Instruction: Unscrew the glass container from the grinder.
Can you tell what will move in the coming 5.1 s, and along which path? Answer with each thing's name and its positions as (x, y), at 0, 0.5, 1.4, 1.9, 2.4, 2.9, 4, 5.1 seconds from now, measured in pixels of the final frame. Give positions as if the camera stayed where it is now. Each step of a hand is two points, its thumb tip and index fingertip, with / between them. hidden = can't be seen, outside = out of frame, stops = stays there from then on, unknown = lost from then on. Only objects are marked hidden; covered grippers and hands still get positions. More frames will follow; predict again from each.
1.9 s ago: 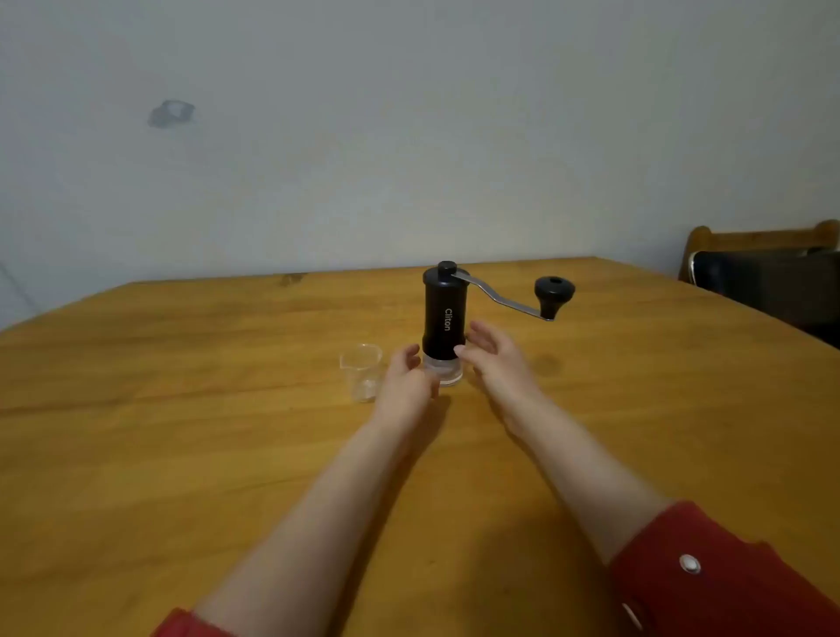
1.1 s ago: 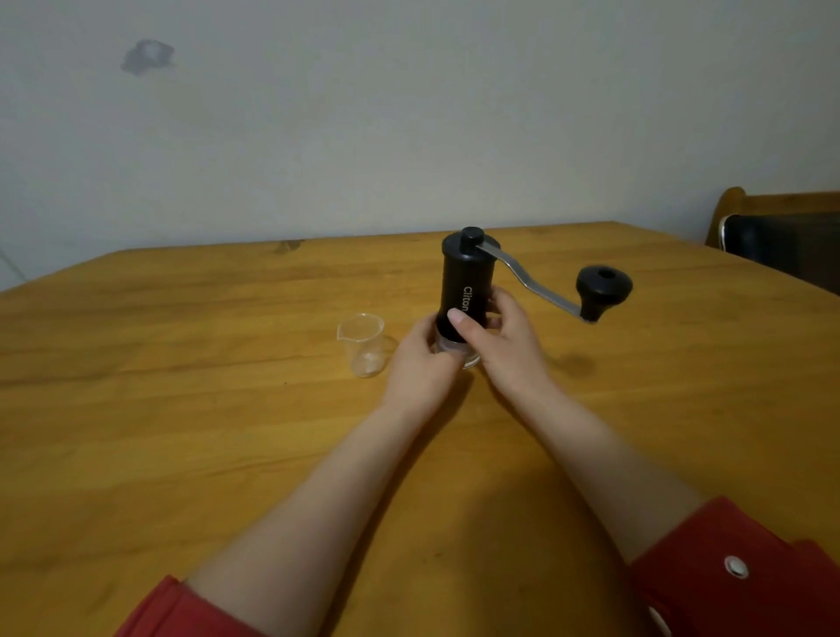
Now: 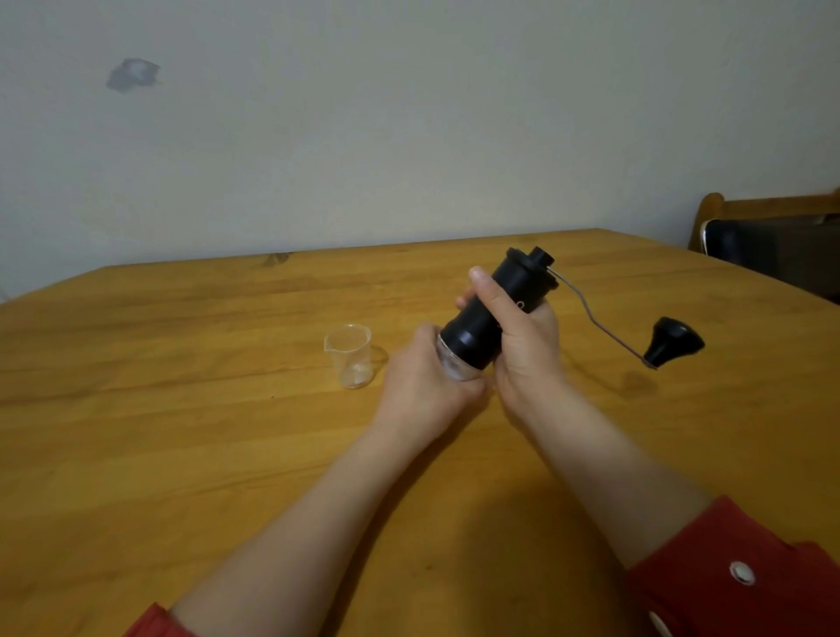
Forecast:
black hand-crank grinder: (500, 306) (514, 307) (514, 307) (532, 299) stops
small glass jar: (457, 364) (471, 370) (468, 373) (473, 361) (473, 360) (470, 360) stops
left hand: (493, 383)/(458, 345) (508, 390)/(477, 350) (512, 397)/(476, 332) (447, 334)/(474, 343) (458, 337)/(478, 341) (458, 337)/(474, 339) (460, 339)/(471, 340) (461, 319)/(494, 341)
right hand: (467, 276)/(483, 281) (478, 290)/(492, 290) (482, 283)/(491, 284) (507, 265)/(519, 269) stops

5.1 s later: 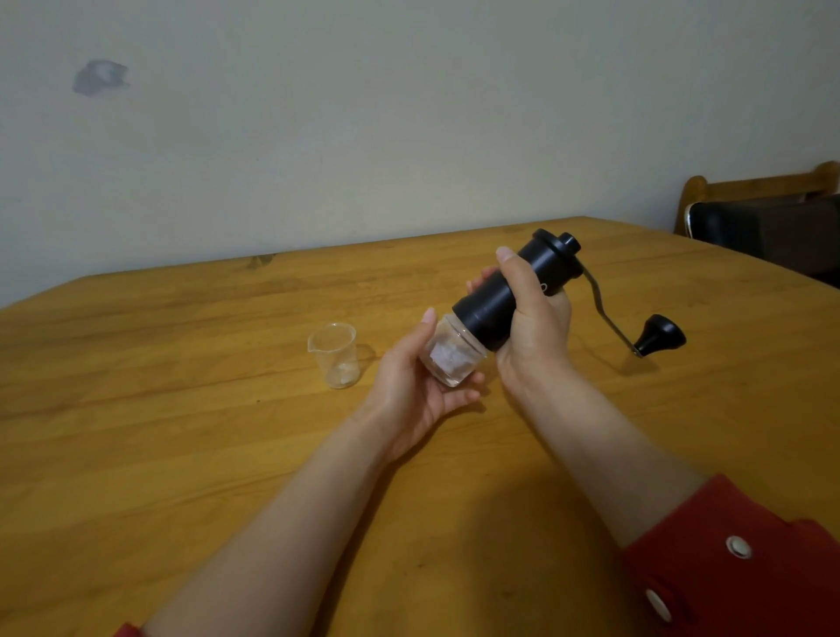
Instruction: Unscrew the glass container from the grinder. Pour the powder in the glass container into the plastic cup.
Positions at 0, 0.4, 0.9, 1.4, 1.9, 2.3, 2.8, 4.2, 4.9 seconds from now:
black hand-crank grinder: (516, 289) (520, 289) (512, 297) (506, 306) (495, 315) (489, 316) stops
small glass jar: (453, 351) (449, 348) (422, 328) (426, 317) (429, 325) (431, 326) (429, 325) (364, 320) (393, 299)
left hand: (444, 312)/(480, 333) (434, 317)/(474, 335) (399, 306)/(437, 315) (431, 312)/(412, 309) (448, 327)/(416, 310) (450, 330)/(418, 313) (446, 334)/(413, 312) (401, 332)/(347, 300) (314, 342)/(292, 304)
right hand: (495, 255)/(502, 263) (500, 253)/(506, 261) (488, 283)/(510, 276) (474, 290)/(502, 278) (461, 313)/(489, 291) (457, 316)/(490, 290) (457, 330)/(499, 290) (351, 365)/(373, 296) (366, 330)/(394, 271)

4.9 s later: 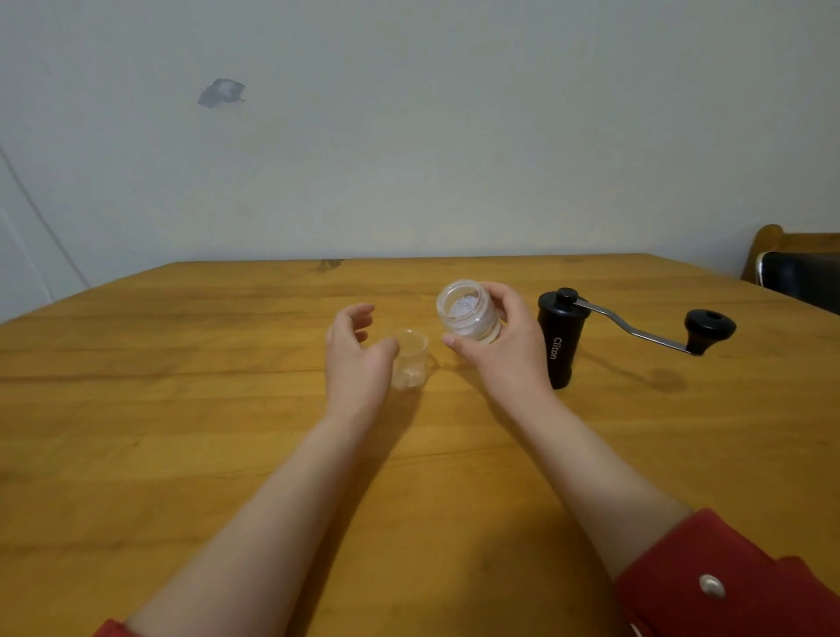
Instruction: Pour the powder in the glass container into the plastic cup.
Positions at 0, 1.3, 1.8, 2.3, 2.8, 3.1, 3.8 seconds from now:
small glass jar: (470, 313) (472, 320) (467, 323) (464, 325) (458, 327) (450, 330) (444, 327)
clear plastic measuring cup: (408, 360) (435, 367) (440, 368) (440, 367) (422, 360) stops
left hand: (392, 344)/(375, 306) (453, 377)/(433, 341) (461, 379)/(437, 342) (460, 378)/(439, 342) (443, 368)/(417, 331) stops
right hand: (442, 339)/(474, 288) (475, 346)/(472, 291) (484, 341)/(466, 290) (495, 346)/(465, 292) (470, 347)/(456, 292) (461, 357)/(448, 301) (445, 355)/(443, 294)

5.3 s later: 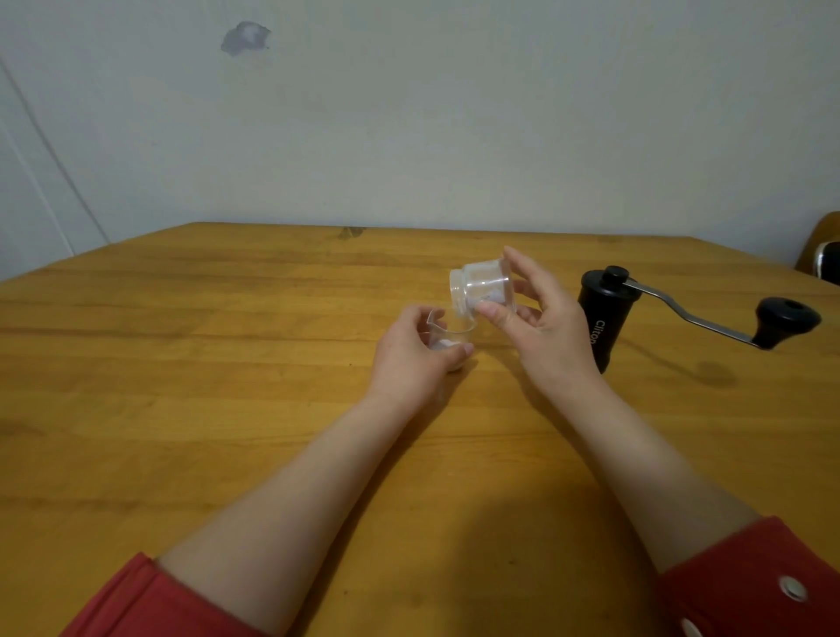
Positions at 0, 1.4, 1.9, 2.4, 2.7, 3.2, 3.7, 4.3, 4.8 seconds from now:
small glass jar: (480, 289) (485, 295) (489, 297) (492, 297) (493, 297) (498, 297) (495, 297) stops
clear plastic measuring cup: (450, 336) (457, 339) (459, 341) (460, 342) stops
left hand: (471, 348)/(444, 313) (474, 357)/(453, 319) (476, 358)/(460, 320) (480, 358)/(460, 317) (483, 356)/(459, 314) (487, 358)/(464, 317) stops
right hand: (480, 303)/(506, 246) (493, 284)/(507, 254) (496, 277)/(505, 259) (503, 271)/(505, 264) (503, 271)/(504, 265) (516, 263)/(505, 272) (506, 269)/(509, 258) (508, 274)/(510, 251) (501, 285)/(504, 253)

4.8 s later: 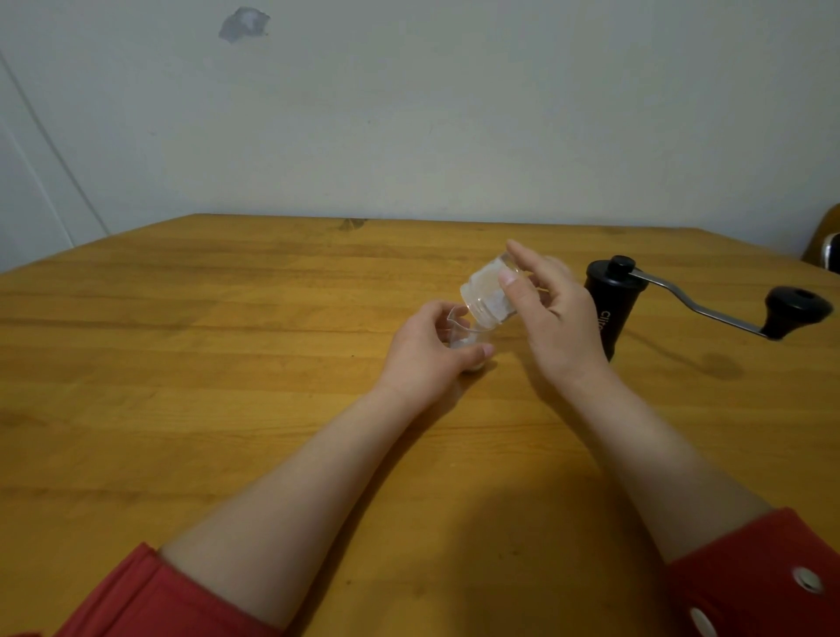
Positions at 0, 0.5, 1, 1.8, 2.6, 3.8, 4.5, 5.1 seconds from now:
right hand: (505, 275)/(508, 243) (503, 277)/(503, 242) (503, 262)/(511, 245) (507, 249)/(519, 266) (507, 251)/(525, 279) (501, 266)/(508, 243) (509, 277)/(507, 240) (505, 282)/(502, 236)

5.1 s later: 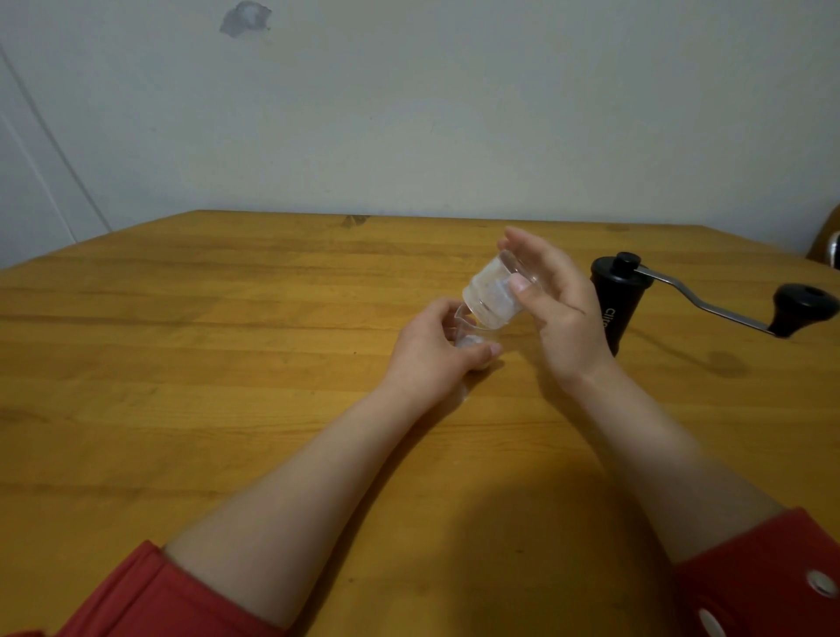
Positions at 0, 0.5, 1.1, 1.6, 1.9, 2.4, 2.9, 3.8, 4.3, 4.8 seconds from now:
small glass jar: (496, 292) (492, 292) (496, 292) (509, 289) (526, 280) (548, 262) (532, 261) (513, 263) (511, 277) (503, 285)
left hand: (498, 349)/(476, 310) (498, 349)/(477, 311) (498, 353)/(478, 313) (501, 352)/(468, 296) (504, 354)/(470, 297) (511, 357)/(470, 293) (511, 356)/(470, 294) (510, 356)/(470, 294) (517, 346)/(474, 287) (465, 256)/(479, 248)
right hand: (510, 278)/(507, 232) (493, 276)/(505, 237) (491, 273)/(505, 248) (523, 243)/(514, 264) (563, 247)/(531, 269) (596, 228)/(545, 244) (571, 213)/(528, 245) (528, 234)/(517, 254) (525, 232)/(523, 267) (514, 232)/(507, 272)

